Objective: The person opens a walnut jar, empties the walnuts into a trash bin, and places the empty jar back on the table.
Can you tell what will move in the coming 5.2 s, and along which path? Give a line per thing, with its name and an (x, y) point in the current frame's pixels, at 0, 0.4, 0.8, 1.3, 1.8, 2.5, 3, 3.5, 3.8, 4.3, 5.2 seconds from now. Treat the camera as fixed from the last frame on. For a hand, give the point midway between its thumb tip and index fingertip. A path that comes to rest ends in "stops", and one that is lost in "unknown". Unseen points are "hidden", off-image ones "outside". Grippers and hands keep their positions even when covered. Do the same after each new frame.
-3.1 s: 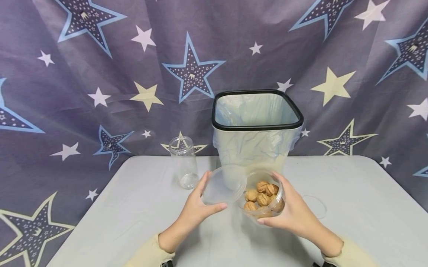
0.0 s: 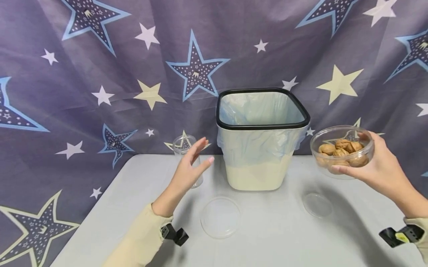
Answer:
clear round plastic jar: (342, 151) (341, 141) (340, 130) (342, 116) (343, 103) (325, 83) (319, 75) (315, 76) (313, 78) (308, 76) (307, 76)
brown walnuts: (342, 153) (342, 142) (341, 129) (342, 116) (343, 104) (326, 85) (321, 81) (319, 80) (316, 82) (312, 79) (311, 78)
left hand: (205, 148) (210, 125) (219, 110) (226, 103) (227, 106) stops
right hand: (341, 149) (342, 138) (342, 127) (343, 112) (343, 98) (325, 82) (319, 78) (313, 80) (312, 81) (309, 81) (308, 81)

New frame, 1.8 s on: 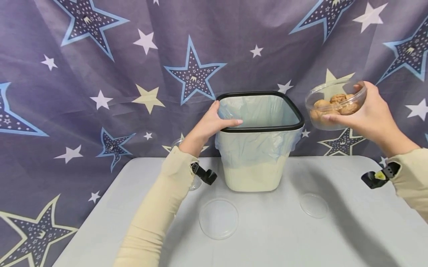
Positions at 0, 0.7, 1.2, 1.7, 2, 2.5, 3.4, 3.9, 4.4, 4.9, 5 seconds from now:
clear round plastic jar: (335, 105) (318, 87) (312, 79) (309, 80) (306, 82) (302, 80) (301, 80) (296, 81) (295, 81) (293, 82) (291, 81)
brown walnuts: (335, 107) (319, 88) (314, 84) (312, 84) (310, 85) (305, 83) (304, 82) (298, 82) (297, 82) (296, 82) (294, 82)
right hand: (335, 101) (317, 85) (312, 82) (306, 84) (305, 85) (303, 85) (301, 84) (297, 86) (296, 85) stops

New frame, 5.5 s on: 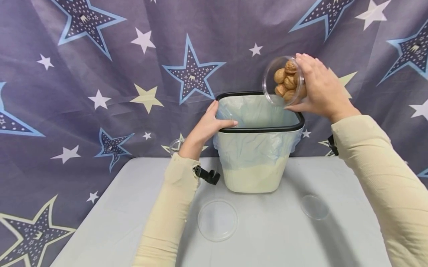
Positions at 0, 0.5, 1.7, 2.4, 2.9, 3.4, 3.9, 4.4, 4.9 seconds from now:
clear round plastic jar: (285, 81) (286, 79) (276, 86) (279, 85) (279, 84) (270, 88) stops
brown walnuts: (288, 82) (289, 89) (274, 96) (278, 95) (279, 94) (272, 99) stops
right hand: (288, 86) (288, 85) (277, 89) (280, 90) (282, 89) (275, 93) stops

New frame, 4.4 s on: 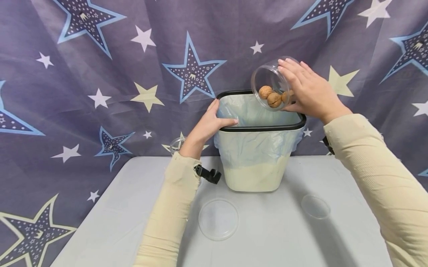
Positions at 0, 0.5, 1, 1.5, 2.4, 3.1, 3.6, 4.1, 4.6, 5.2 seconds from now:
clear round plastic jar: (275, 86) (274, 87) (281, 84) (282, 84) (288, 81) (291, 79) (284, 80) (287, 82) (286, 81) (316, 80)
brown walnuts: (274, 97) (274, 98) (280, 99) (284, 97) (288, 93) (291, 95) (284, 96) (278, 104) hidden hidden
right hand: (277, 92) (277, 92) (285, 90) (286, 89) (291, 85) (292, 85) (286, 88) (290, 88) (290, 89) (315, 84)

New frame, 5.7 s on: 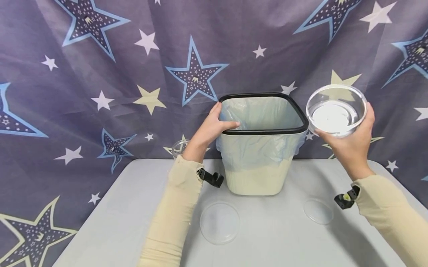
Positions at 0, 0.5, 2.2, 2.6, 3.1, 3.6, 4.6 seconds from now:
clear round plastic jar: (336, 111) (328, 139) (310, 175) stops
right hand: (334, 117) (326, 142) (313, 171) (313, 175) stops

